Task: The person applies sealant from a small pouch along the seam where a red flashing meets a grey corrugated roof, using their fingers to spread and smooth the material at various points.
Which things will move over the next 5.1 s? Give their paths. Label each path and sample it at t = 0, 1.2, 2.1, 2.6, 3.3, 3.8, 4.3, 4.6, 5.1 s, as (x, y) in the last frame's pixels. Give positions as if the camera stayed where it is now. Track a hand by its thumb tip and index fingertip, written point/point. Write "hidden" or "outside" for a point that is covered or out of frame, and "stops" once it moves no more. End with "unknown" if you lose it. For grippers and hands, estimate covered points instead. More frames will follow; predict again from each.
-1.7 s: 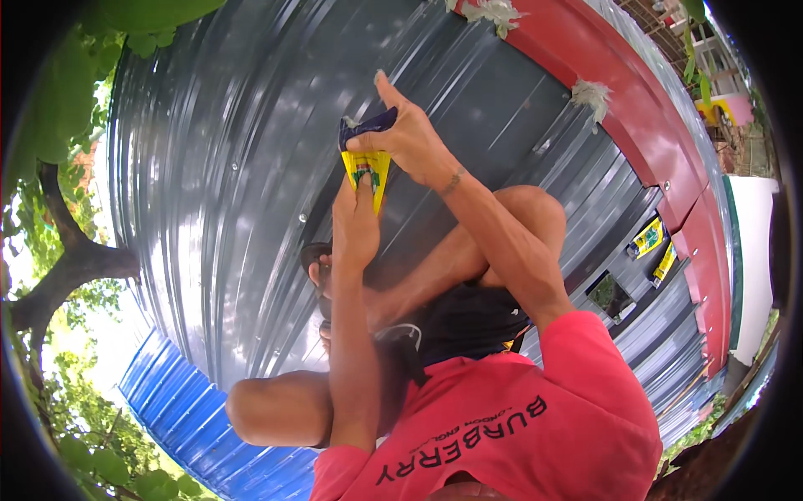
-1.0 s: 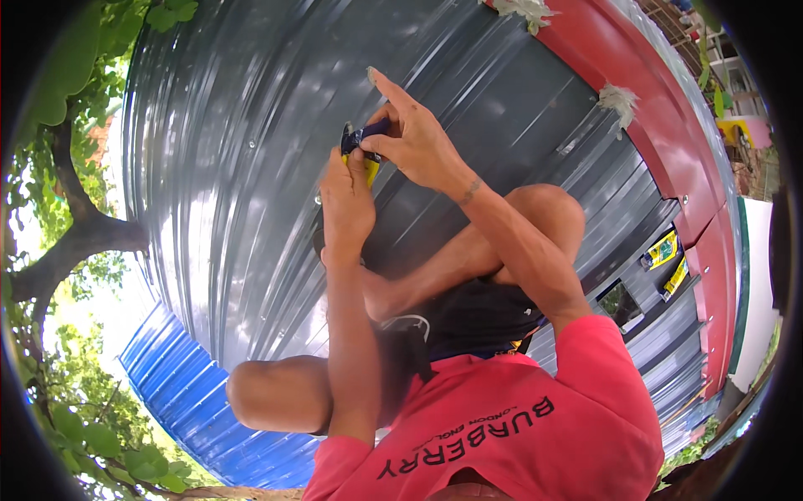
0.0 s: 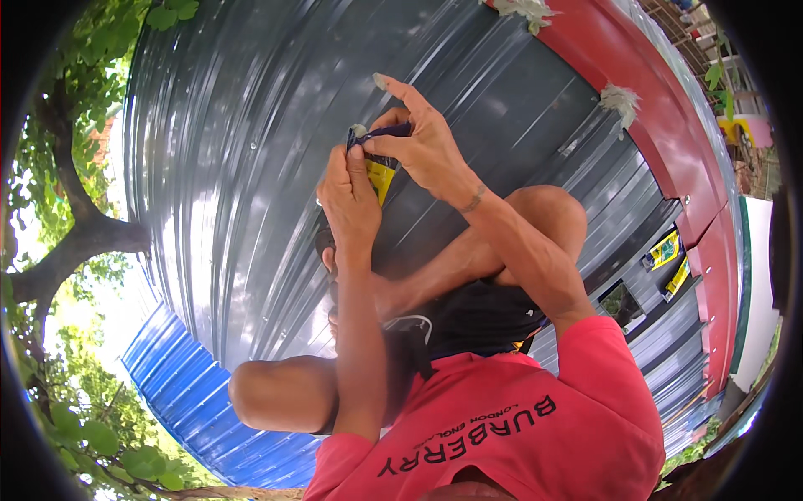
opened yellow and navy sealant pouch: (378, 169) (348, 177) (369, 131) (381, 126) (382, 129) (384, 131) (389, 129) stops
left hand: (355, 146)/(358, 159) (331, 167)/(330, 161) (350, 119)/(354, 113) (363, 115)/(369, 109) (363, 117)/(371, 112) (365, 119)/(372, 112) (368, 117)/(375, 110) stops
right hand: (369, 147)/(376, 89) (542, 77)/(518, 48) (688, 210)/(687, 190) (678, 226)/(691, 199) (688, 207)/(691, 191) (675, 219)/(683, 191) (674, 227)/(688, 198) (668, 214)/(687, 193) (675, 221)/(685, 195)

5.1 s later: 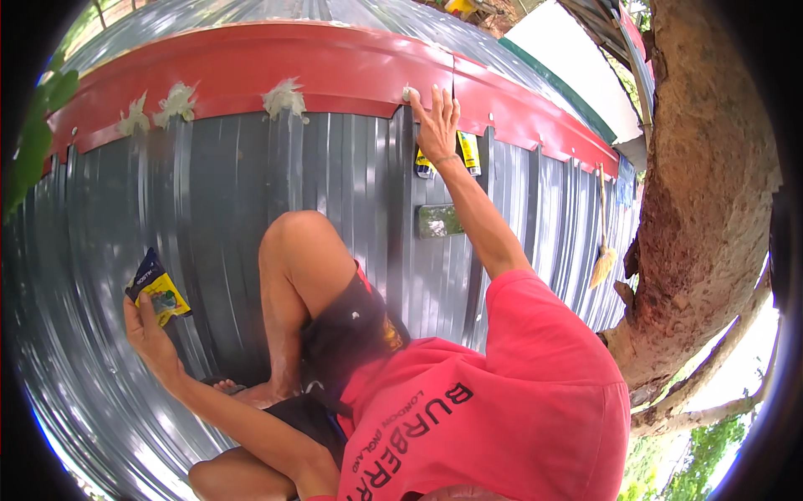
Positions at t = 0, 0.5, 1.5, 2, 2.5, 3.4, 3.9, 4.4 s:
opened yellow and navy sealant pouch: (159, 291) (158, 295) (156, 298) (157, 297) (155, 307) (155, 308) (156, 307) (149, 312)
left hand: (140, 296)/(143, 285) (140, 298)/(143, 289) (138, 302)/(140, 293) (139, 303)/(140, 293) (135, 312)/(136, 300) (135, 313)/(139, 304) (136, 313)/(138, 302) (130, 318)/(130, 304)
right hand: (424, 120)/(411, 94) (416, 133)/(416, 99) (427, 126)/(413, 99) (422, 128)/(413, 96) (442, 125)/(428, 92) (430, 130)/(407, 105) (427, 136)/(414, 104) (450, 126)/(474, 98)

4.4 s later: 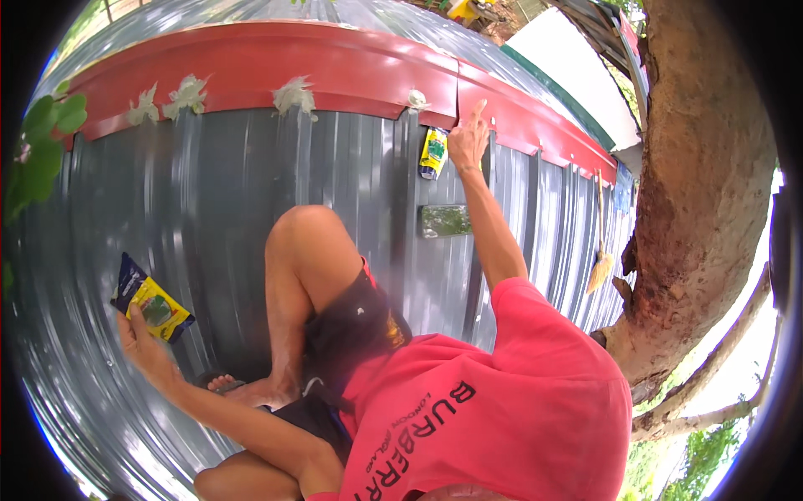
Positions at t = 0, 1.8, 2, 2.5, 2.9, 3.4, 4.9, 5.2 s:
opened yellow and navy sealant pouch: (152, 302) (165, 284) (229, 247) (212, 197) (221, 189) (265, 198) (232, 243) (240, 246)
yellow and navy sealant pouch with green logo: (433, 152) (370, 131) (370, 136) (364, 143) stops
left hand: (132, 307)/(132, 294) (139, 288)/(146, 280) (200, 243)/(209, 240) (227, 233)/(233, 220) (239, 239)/(250, 244) (266, 253)/(271, 252) (238, 253)/(258, 262) (248, 261)/(264, 273)
right hand: (457, 127)/(481, 100) (366, 140)/(400, 106) (360, 138)/(404, 108) (246, 226)/(272, 137) (220, 236)/(212, 175) (242, 170)/(252, 135) (230, 223)/(242, 135) (239, 209)/(246, 123)

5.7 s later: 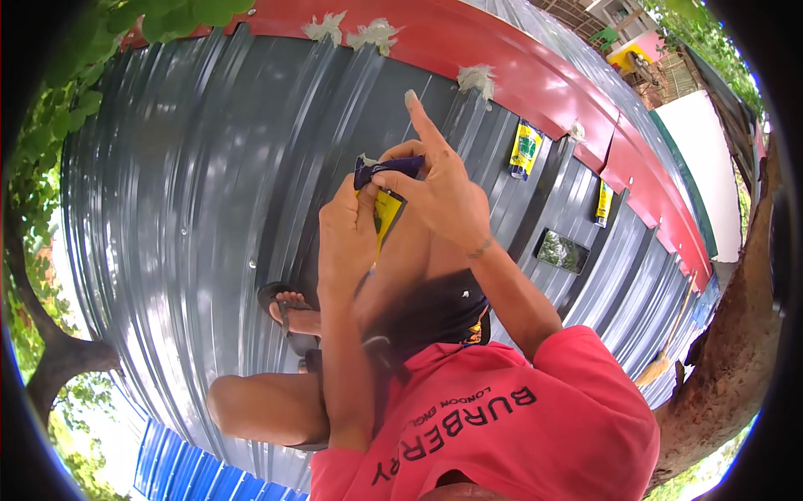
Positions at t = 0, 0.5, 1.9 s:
opened yellow and navy sealant pouch: (385, 200) (380, 194) (367, 206)
left hand: (372, 181)/(371, 190) (365, 182)/(368, 191) (350, 180)/(349, 177)
right hand: (385, 179)/(413, 101) (377, 178)/(401, 116) (385, 189)/(378, 167)

